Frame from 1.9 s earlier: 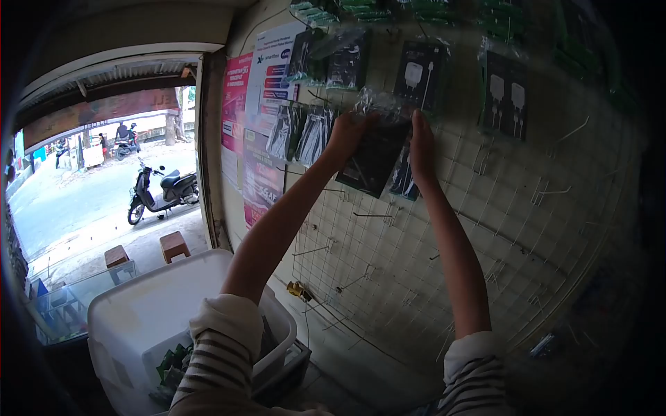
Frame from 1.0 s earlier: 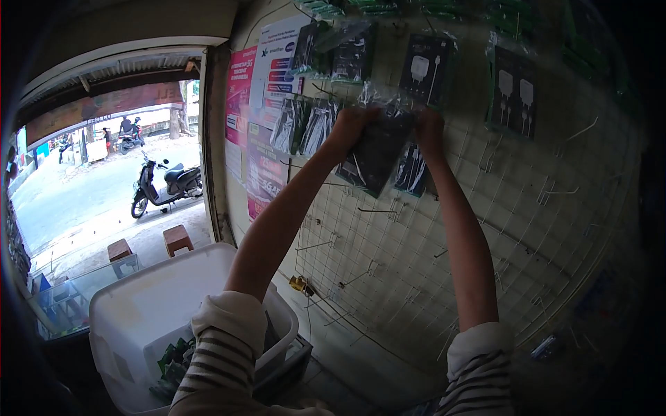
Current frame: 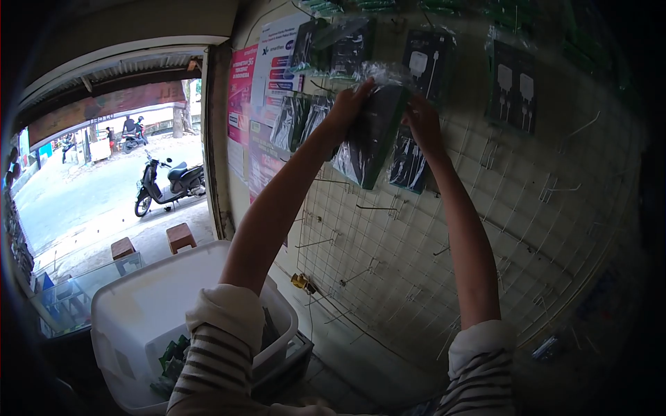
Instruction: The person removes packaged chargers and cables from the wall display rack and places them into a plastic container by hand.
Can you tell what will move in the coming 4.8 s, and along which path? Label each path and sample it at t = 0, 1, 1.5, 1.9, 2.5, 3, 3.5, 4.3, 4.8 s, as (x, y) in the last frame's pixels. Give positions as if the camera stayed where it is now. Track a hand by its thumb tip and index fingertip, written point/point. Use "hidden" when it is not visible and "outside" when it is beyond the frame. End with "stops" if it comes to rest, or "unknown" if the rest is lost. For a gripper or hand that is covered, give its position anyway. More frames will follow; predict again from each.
black cable pack in crinkled plastic: (371, 131) (209, 298) (181, 368) (200, 360) hidden hidden hidden hidden hidden
black pack with white cable picture: (409, 163) (409, 163) (409, 163) (409, 163) (409, 163) (412, 158) (404, 156) (384, 132) (273, 233)
left hand: (372, 79)/(372, 106) (204, 315)/(180, 294) (191, 379)/(164, 358) (198, 389)/(180, 372) (322, 246)/(296, 197) (404, 173)/(382, 150) (394, 150)/(393, 156) (372, 120)/(368, 126) (248, 229)/(256, 225)
right hand: (400, 102)/(399, 100) (213, 294)/(214, 281) (185, 365)/(172, 343) (202, 377)/(196, 373) (368, 235)/(365, 213) (424, 170)/(448, 153) (410, 148)/(427, 146) (395, 114)/(417, 108) (270, 262)/(288, 238)

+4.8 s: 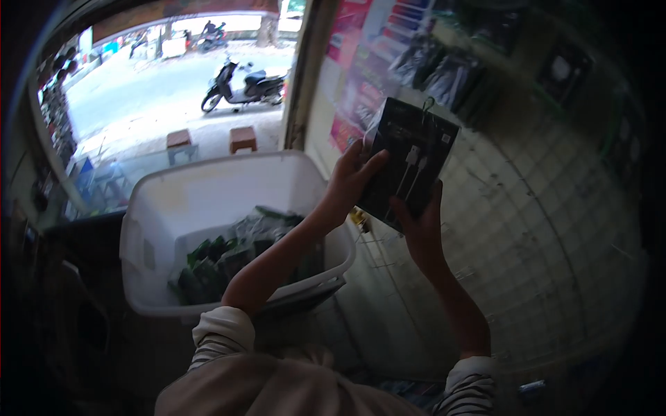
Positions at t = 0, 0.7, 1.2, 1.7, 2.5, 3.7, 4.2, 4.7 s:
black pack with white cable picture: (408, 164) (200, 270) (230, 265) hidden hidden hidden hidden hidden
black and green cable pack: (447, 78) (447, 78) (447, 78) (447, 78) (452, 75) (421, 77) (439, 74) (432, 72)
left hand: (384, 150)/(386, 149) (211, 291)/(188, 270) (226, 289)/(218, 277) (348, 192)/(365, 167) (445, 86)/(437, 72) (381, 66)/(362, 34) (443, 37)/(455, 30) (441, 33)/(453, 28)
right hand: (398, 194)/(419, 175) (212, 276)/(211, 249) (233, 279)/(225, 274) (399, 201)/(392, 187) (454, 86)/(479, 81) (427, 79)/(440, 77) (444, 77)/(462, 70) (438, 79)/(454, 70)

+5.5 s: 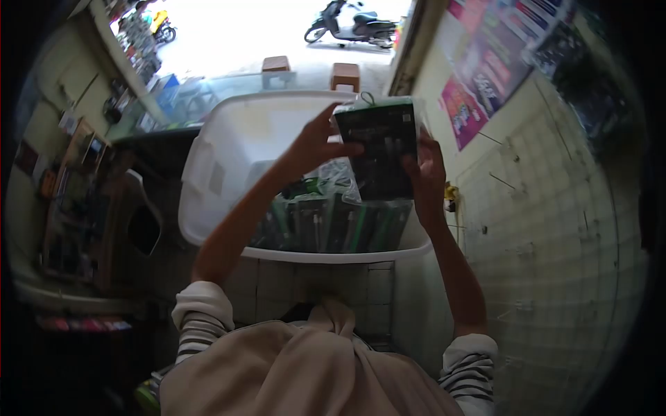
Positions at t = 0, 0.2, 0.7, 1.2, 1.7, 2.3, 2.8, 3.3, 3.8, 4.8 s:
black and green cable pack: (379, 151) (302, 174) (286, 220) hidden hidden hidden hidden hidden hidden hidden
black and green cable pack: (607, 113) (607, 113) (607, 113) (607, 113) (607, 113) (599, 99) (590, 59) (513, 68) (270, 177) hidden
left hand: (361, 150)/(352, 104) (293, 195)/(286, 171) (282, 241)/(263, 207) (393, 185)/(407, 141) (576, 105)/(573, 84) (573, 117)/(572, 100) (562, 79)/(566, 68) (494, 73)/(456, 18) (270, 194)/(246, 156) (328, 137)/(342, 107)
right hand: (404, 156)/(417, 135) (315, 171)/(327, 155) (300, 230)/(298, 196) (398, 184)/(400, 168) (607, 143)/(619, 142) (600, 101)/(621, 117) (595, 61)/(615, 77) (529, 76)/(541, 65) (282, 172)/(292, 164) (372, 171)/(365, 153)

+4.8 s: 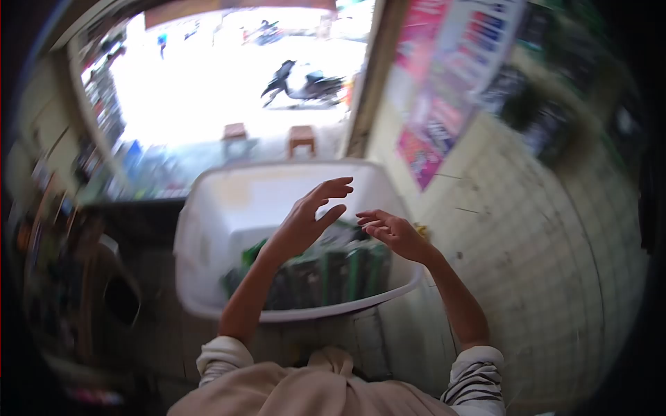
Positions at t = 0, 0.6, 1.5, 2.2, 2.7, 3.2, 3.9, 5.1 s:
black and green cable pack: (548, 130) (546, 130) (537, 111) (470, 123) (297, 196) (251, 282) hidden hidden
left hand: (343, 207)/(350, 182) (525, 136)/(521, 123) (523, 139)/(523, 127) (458, 108)/(423, 68) (285, 195)/(264, 162) (249, 287)/(229, 268) (388, 198)/(382, 167) (526, 142)/(528, 142)
right hand: (372, 229)/(363, 214) (550, 153)/(561, 144) (540, 116)/(556, 116) (482, 141)/(496, 123) (313, 201)/(323, 183) (256, 280)/(253, 262) (413, 195)/(409, 178) (544, 126)/(556, 130)

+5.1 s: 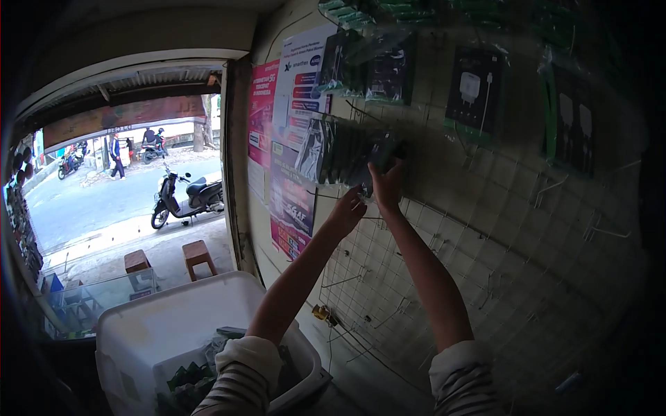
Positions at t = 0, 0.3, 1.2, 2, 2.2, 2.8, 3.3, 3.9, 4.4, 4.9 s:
black and green cable pack: (377, 162) (339, 148) (156, 347) (188, 409) hidden hidden hidden hidden hidden hidden
black and green cable pack: hidden (390, 174) (390, 174) (390, 174) (390, 174) (390, 174) (390, 169) (375, 162) (323, 144) (198, 311)
left hand: (359, 191)/(364, 188) (333, 180)/(340, 180) (163, 357)/(132, 342) (181, 402)/(170, 391) (200, 368)/(194, 357) (349, 210)/(352, 197) (381, 182)/(368, 165) (363, 171)/(363, 172) (304, 163)/(296, 160) (205, 312)/(163, 272)
right hand: (370, 163)/(390, 157) (347, 153)/(367, 143) (166, 337)/(168, 324) (183, 397)/(174, 387) (206, 374)/(199, 363) (386, 214)/(385, 207) (390, 170)/(417, 160) (376, 152)/(392, 150) (326, 130)/(344, 128) (213, 300)/(222, 278)

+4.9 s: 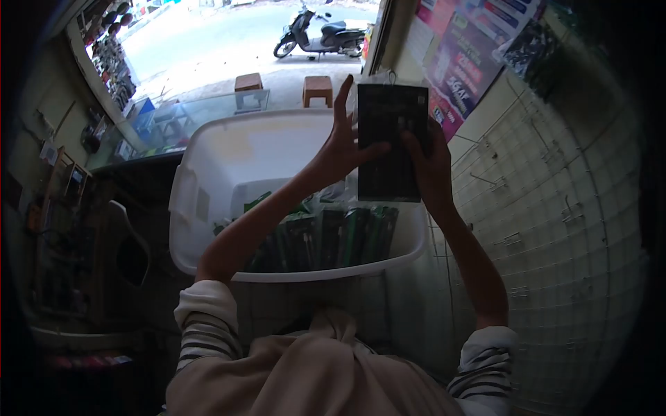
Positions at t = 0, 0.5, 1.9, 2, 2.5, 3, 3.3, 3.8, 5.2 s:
black and green cable pack: (391, 141) (335, 171) hidden hidden hidden hidden hidden hidden hidden
black and green cable pack: hidden hidden (529, 47) (529, 47) (526, 37) (498, 11) (419, 54) (312, 183) hidden
left hand: (388, 146)/(348, 79) (336, 173)/(313, 154) (520, 59)/(496, 48) (516, 60)/(491, 46) (504, 46)/(505, 43) (473, 39)/(469, 25) (390, 70)/(358, 35) (312, 190)/(285, 168) (525, 53)/(505, 49)
right hand: (405, 135)/(419, 115) (344, 180)/(355, 165) (531, 70)/(545, 69) (530, 66)/(546, 69) (523, 41)/(541, 48) (501, 27)/(522, 29) (435, 72)/(444, 68) (326, 188)/(335, 176) (531, 70)/(548, 77)

